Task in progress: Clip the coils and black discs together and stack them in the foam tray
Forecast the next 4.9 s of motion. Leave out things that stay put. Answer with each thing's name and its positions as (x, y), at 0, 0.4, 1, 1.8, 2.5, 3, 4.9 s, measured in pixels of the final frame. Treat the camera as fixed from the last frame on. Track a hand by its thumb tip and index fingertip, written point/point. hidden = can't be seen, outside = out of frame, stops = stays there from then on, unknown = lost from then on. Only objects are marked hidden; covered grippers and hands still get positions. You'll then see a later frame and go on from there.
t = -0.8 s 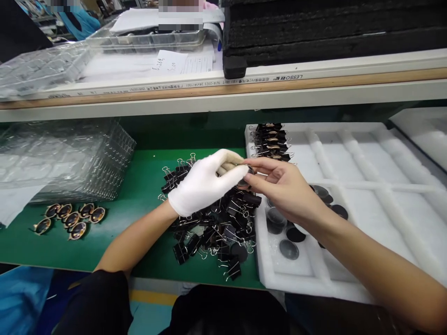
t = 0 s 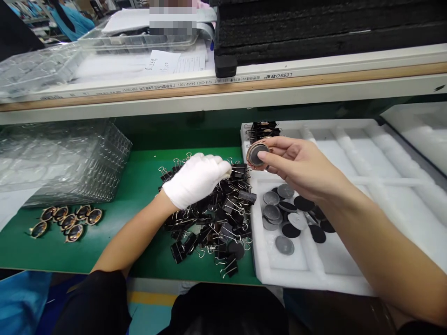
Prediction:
gold coil with black disc: (258, 155) (254, 164) (253, 183) (257, 154) (281, 141) (266, 147) (257, 174)
black binder clip: hidden (235, 168) (242, 171) (240, 158) (279, 156) (270, 163) (270, 180)
black binder clip: hidden hidden hidden hidden hidden (230, 176) (190, 136)
left hand: (245, 173)/(240, 175) (245, 172)/(245, 172) (256, 171)/(252, 160) (250, 158)/(236, 180) (247, 180)/(245, 171) (245, 181)/(241, 180) (203, 135)/(195, 156)
right hand: (271, 153)/(268, 151) (266, 166)/(265, 162) (267, 185)/(263, 180) (272, 150)/(273, 147) (297, 127)/(296, 133) (281, 140)/(280, 142) (268, 176)/(266, 172)

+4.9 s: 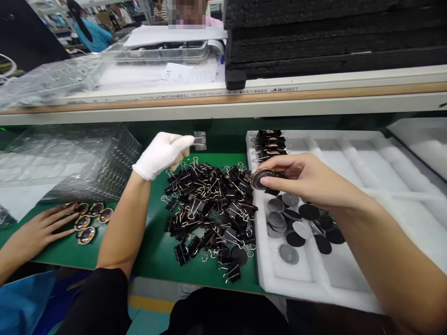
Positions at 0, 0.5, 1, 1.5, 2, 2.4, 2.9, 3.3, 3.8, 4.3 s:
gold coil with black disc: (263, 179) (244, 171) (225, 170) (203, 151) (180, 161) (182, 162) (177, 163) (177, 163) (189, 154) (295, 151)
black binder clip: (275, 185) (255, 184) hidden hidden hidden hidden hidden hidden hidden hidden
black binder clip: (200, 140) (196, 151) (188, 164) (161, 169) (167, 171) (169, 171) (171, 171) (172, 170) (184, 156) (281, 152)
left hand: (212, 140)/(203, 159) (129, 237)/(134, 223) (216, 159)/(218, 163) (185, 163)/(177, 180) (181, 149)/(174, 154) (174, 146)/(173, 155) (174, 146)/(175, 155) (174, 145)/(177, 155) (197, 150)/(200, 147) (248, 185)/(249, 174)
right hand: (274, 182)/(271, 178) (260, 172)/(256, 173) (242, 175)/(246, 179) (213, 153)/(218, 155) (197, 165)/(198, 162) (199, 172)/(196, 162) (193, 174)/(187, 164) (194, 173)/(188, 164) (200, 152)/(203, 163) (301, 167)/(299, 164)

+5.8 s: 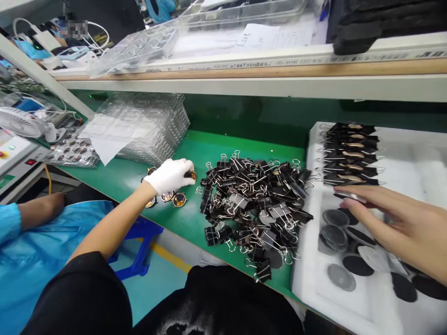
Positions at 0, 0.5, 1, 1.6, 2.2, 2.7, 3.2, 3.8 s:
gold coil: (190, 174) (315, 185) (340, 182) (342, 188) (355, 177) (336, 210) (331, 207) (358, 201)
black disc: hidden (314, 196) (320, 191) (328, 190) (346, 181) (332, 217) (328, 214) (346, 205)
black binder clip: hidden hidden hidden hidden (303, 206) (326, 193) (316, 196) (326, 206)
left hand: (210, 180)/(206, 174) (331, 192)/(336, 193) (344, 199)/(362, 185) (338, 195)/(325, 192) (306, 192)/(301, 202) (339, 193)/(304, 191) (336, 217)/(292, 198) (330, 218)/(296, 208)

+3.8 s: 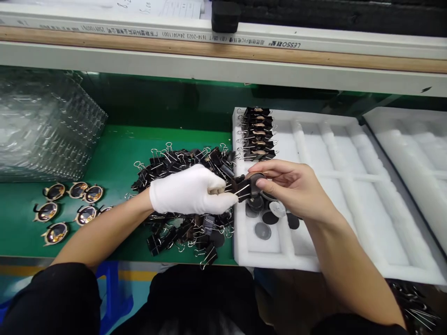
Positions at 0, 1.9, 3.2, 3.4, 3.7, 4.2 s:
gold coil: (255, 181) (205, 214) (240, 160) (240, 159) (235, 163) (234, 189)
black disc: (257, 184) (230, 202) (246, 164) (245, 164) (242, 168) (233, 193)
black binder clip: (243, 190) hidden (261, 153) (262, 158) (254, 163) (253, 189)
black binder clip: hidden hidden (215, 162) (224, 171) (226, 174) (218, 187)
left hand: (248, 199)/(220, 199) (231, 166)/(223, 140) (225, 174)/(201, 182) (233, 182)/(209, 190) (238, 183)/(213, 194) (221, 192)/(215, 183)
right hand: (270, 181)/(267, 172) (230, 188)/(226, 185) (266, 166)/(266, 163) (265, 162)/(267, 159) (257, 168)/(264, 158) (306, 150)/(246, 178)

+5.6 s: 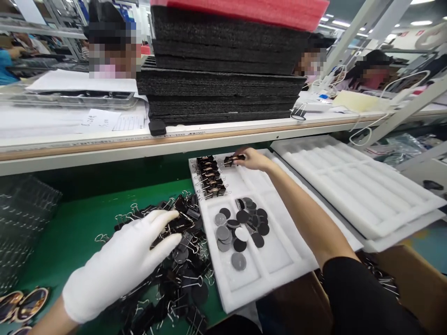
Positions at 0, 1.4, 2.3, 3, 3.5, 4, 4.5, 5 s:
black binder clip: (240, 158) (234, 166) stops
gold coil: outside outside outside outside outside outside outside (140, 268)
pale grey disc: (242, 234) (242, 234) (242, 234) (242, 234) (240, 243) (238, 253) (213, 258) (174, 266)
left hand: (191, 240)/(194, 216) outside/(206, 312) (217, 324)/(233, 312) outside/(247, 314) (86, 320)/(80, 310) (90, 298)/(72, 307) (100, 297)/(92, 305) (155, 241)/(157, 239)
right hand: (248, 164)/(248, 162) (267, 253)/(251, 229) (257, 245)/(247, 227) unknown

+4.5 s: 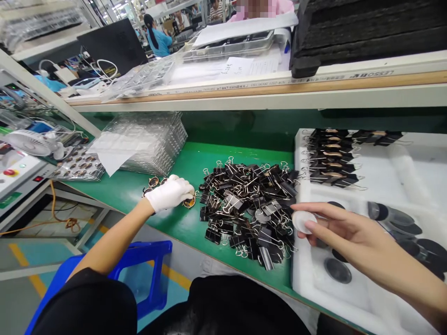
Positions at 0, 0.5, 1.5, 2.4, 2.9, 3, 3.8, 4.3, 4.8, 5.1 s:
gold coil: (189, 200) (252, 186) (326, 182) (309, 201) (312, 217) (314, 218) (312, 208) (328, 191) (344, 183) (344, 176)
pale grey disc: (304, 221) (275, 203) (315, 188) (303, 208) (311, 224) (313, 225) (313, 214) (325, 198) (344, 189) (351, 185)
black binder clip: hidden hidden hidden (304, 188) (293, 207) (294, 208) (292, 202) (304, 200) (331, 182) (355, 168)
left hand: (209, 196)/(205, 197) (260, 177)/(261, 176) (309, 243)/(285, 221) (315, 198)/(295, 205) (316, 241)/(272, 208) (315, 237)/(273, 209) (301, 215)/(279, 205) (306, 215)/(279, 209) (304, 218)/(285, 214) (286, 240)/(287, 246)
right hand: (320, 224)/(307, 211) (299, 212)/(298, 195) (333, 193)/(339, 186) (324, 218)/(325, 203) (324, 235)/(325, 223) (328, 236)/(327, 223) (328, 226)/(330, 212) (345, 203)/(348, 191) (358, 195)/(352, 178) (368, 185)/(378, 194)

